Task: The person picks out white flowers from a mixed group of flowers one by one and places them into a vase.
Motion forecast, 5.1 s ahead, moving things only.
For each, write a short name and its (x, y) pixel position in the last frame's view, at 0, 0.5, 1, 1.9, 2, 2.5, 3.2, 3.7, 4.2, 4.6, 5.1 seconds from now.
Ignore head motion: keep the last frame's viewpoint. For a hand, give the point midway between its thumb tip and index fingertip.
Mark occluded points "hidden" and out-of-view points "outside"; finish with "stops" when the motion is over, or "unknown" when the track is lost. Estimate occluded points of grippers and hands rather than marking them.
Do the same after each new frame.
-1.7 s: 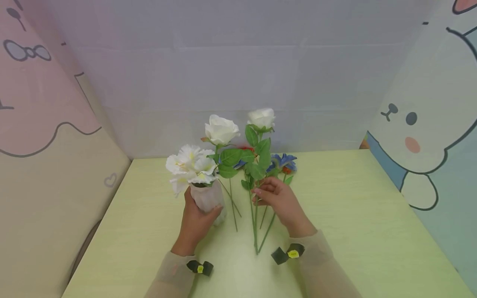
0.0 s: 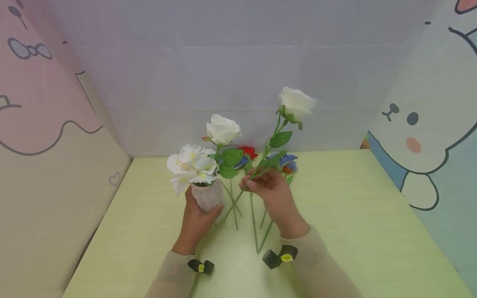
white rose with leafy stem: (271, 145) (288, 145) (296, 143) (298, 140) (298, 140) (291, 140) (268, 138) (254, 137) (244, 143) (237, 146) (240, 146)
right hand: (247, 179) (247, 173) (254, 162) (253, 155) (252, 155) (242, 160) (230, 163) (223, 163) (218, 170) (216, 174) (215, 174)

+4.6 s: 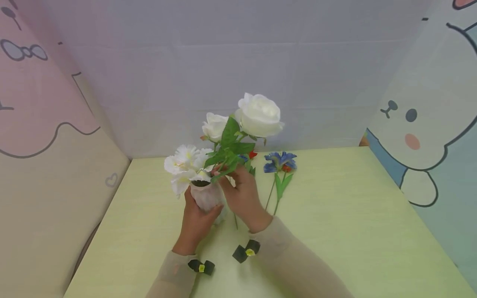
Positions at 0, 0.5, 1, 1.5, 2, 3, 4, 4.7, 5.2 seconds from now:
white rose with leafy stem: (236, 145) (239, 145) (236, 147) (226, 151) (224, 153) (217, 153) stops
right hand: (215, 173) (214, 174) (230, 159) (226, 163) (217, 168) (213, 170) (227, 168) (219, 174) (221, 178)

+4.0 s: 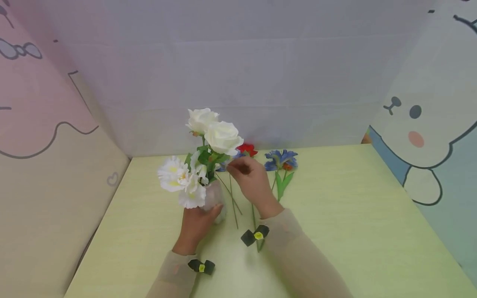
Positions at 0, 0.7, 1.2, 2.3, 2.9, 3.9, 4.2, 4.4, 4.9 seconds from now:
white iris with thin stem: (223, 182) (223, 182) (221, 176) (222, 175) (230, 165) (254, 169) (258, 168) (260, 167) (266, 164)
right hand: (226, 167) (218, 173) (221, 177) (223, 177) (228, 175) (244, 187) stops

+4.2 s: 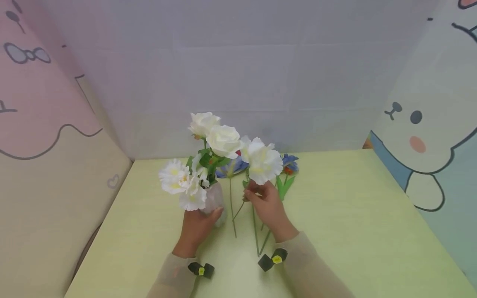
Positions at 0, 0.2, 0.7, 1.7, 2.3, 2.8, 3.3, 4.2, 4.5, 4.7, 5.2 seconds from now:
white iris with thin stem: (259, 171) (261, 169) (267, 166) (276, 163) (276, 159) (286, 142) (291, 142) (280, 145) (274, 148) (270, 150) (262, 156)
right hand: (246, 189) (247, 188) (248, 188) (249, 186) (249, 180) (255, 160) (258, 155) (244, 157) (236, 161) (232, 165) (224, 171)

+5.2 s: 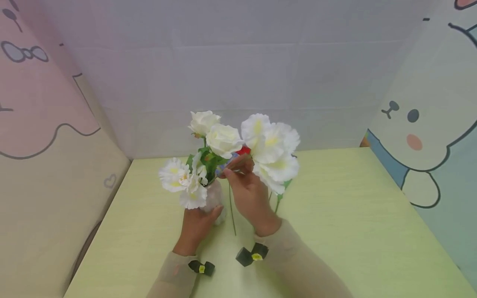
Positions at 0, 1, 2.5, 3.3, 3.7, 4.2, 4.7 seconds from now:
white iris with thin stem: (262, 155) (252, 165) hidden (216, 163) (217, 167) (216, 167) (213, 167)
right hand: (225, 170) (214, 183) unknown

